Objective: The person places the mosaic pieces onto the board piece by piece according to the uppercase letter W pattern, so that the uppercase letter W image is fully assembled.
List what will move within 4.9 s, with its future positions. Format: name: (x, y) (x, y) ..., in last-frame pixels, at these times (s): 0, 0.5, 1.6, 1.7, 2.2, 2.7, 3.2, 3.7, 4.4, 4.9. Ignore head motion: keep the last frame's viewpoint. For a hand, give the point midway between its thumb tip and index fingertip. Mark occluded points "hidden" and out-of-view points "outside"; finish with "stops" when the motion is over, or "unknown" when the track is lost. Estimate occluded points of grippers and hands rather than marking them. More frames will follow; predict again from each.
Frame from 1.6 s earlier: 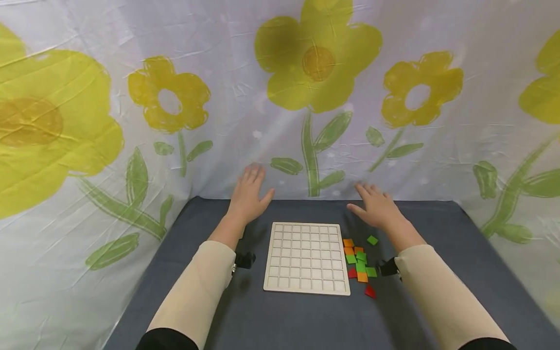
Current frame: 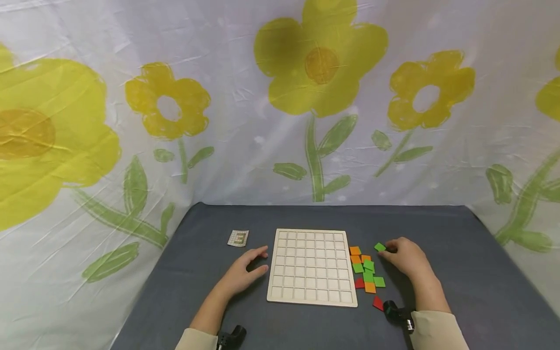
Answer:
green square tile: (380, 247) (380, 248) (342, 245) (337, 248) (332, 256) stops
left hand: (262, 255) (267, 265) stops
right hand: (374, 249) (375, 250) (336, 245) (333, 247) (328, 253) (324, 255) (326, 251) (345, 244) (347, 248) (348, 249)

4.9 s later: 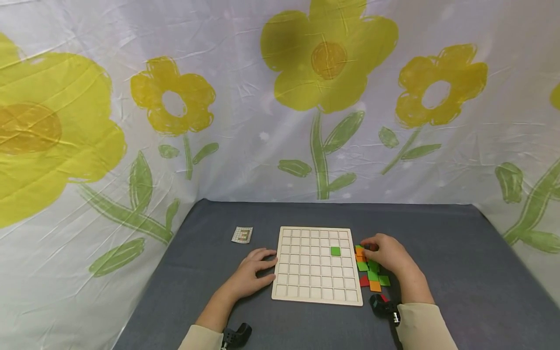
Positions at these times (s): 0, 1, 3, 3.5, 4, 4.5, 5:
orange square tile: (360, 252) (357, 248) (336, 261) stops
right hand: (353, 247) (348, 248) (329, 261) (333, 257) (350, 251) (355, 247) (355, 247)

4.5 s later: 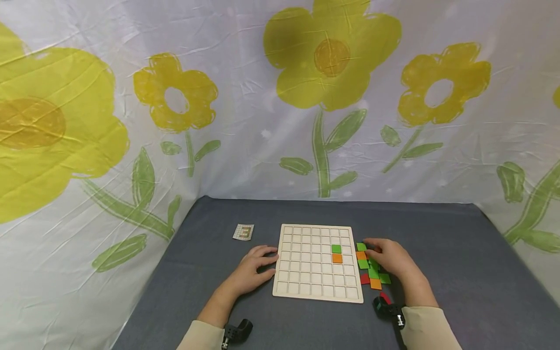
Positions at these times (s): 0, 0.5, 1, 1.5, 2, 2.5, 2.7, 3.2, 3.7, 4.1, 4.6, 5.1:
green square tile: (361, 247) (361, 246) (364, 246) (366, 244) (358, 247) (345, 259) (342, 268) (340, 273) (338, 274) (338, 271) stops
right hand: (356, 245) (356, 245) (358, 246) (360, 246) (352, 248) (340, 260) (337, 267) (335, 273) (333, 275) (333, 270) (338, 264) (357, 273)

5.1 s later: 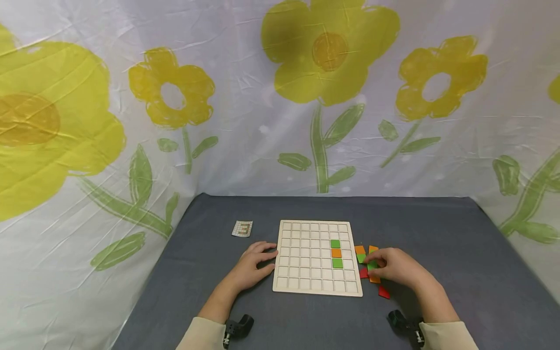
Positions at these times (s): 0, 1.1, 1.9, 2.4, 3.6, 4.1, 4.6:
red quarter-circle tile: (363, 273) (362, 267) (364, 267) (364, 269) (348, 266) (340, 275) (339, 276)
right hand: (356, 268) (357, 268) (354, 269) (355, 271) (340, 267) (334, 276) (332, 277)

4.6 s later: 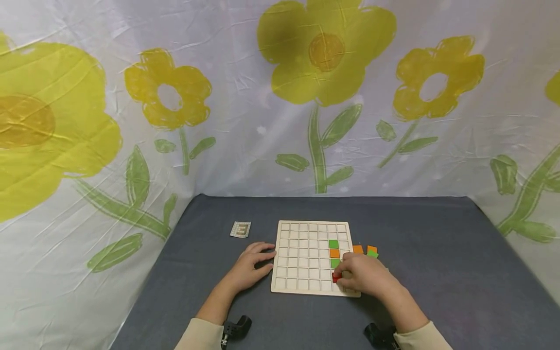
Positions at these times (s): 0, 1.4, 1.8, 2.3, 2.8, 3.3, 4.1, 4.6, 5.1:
green square tile: (371, 254) (371, 254) (372, 256) (372, 254) (366, 248) (343, 256) (324, 278) (324, 277) (325, 274)
right hand: (330, 277) (361, 252) (364, 256) (366, 256) (360, 249) (339, 257) (322, 278) stops

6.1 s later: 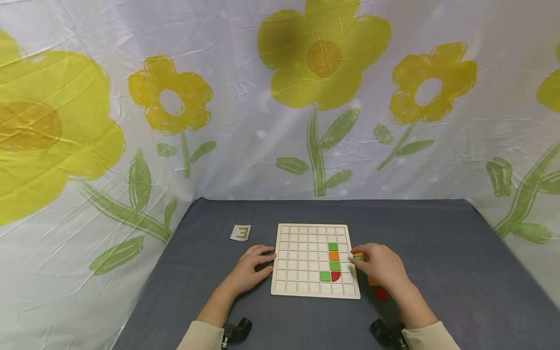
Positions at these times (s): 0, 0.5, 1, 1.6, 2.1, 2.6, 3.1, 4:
orange square tile: (370, 251) (370, 251) (373, 251) (374, 251) (374, 244) (351, 248) (327, 261) (314, 279)
right hand: (343, 256) (361, 251) (366, 252) (371, 253) (369, 247) (346, 249) (325, 262) (313, 277)

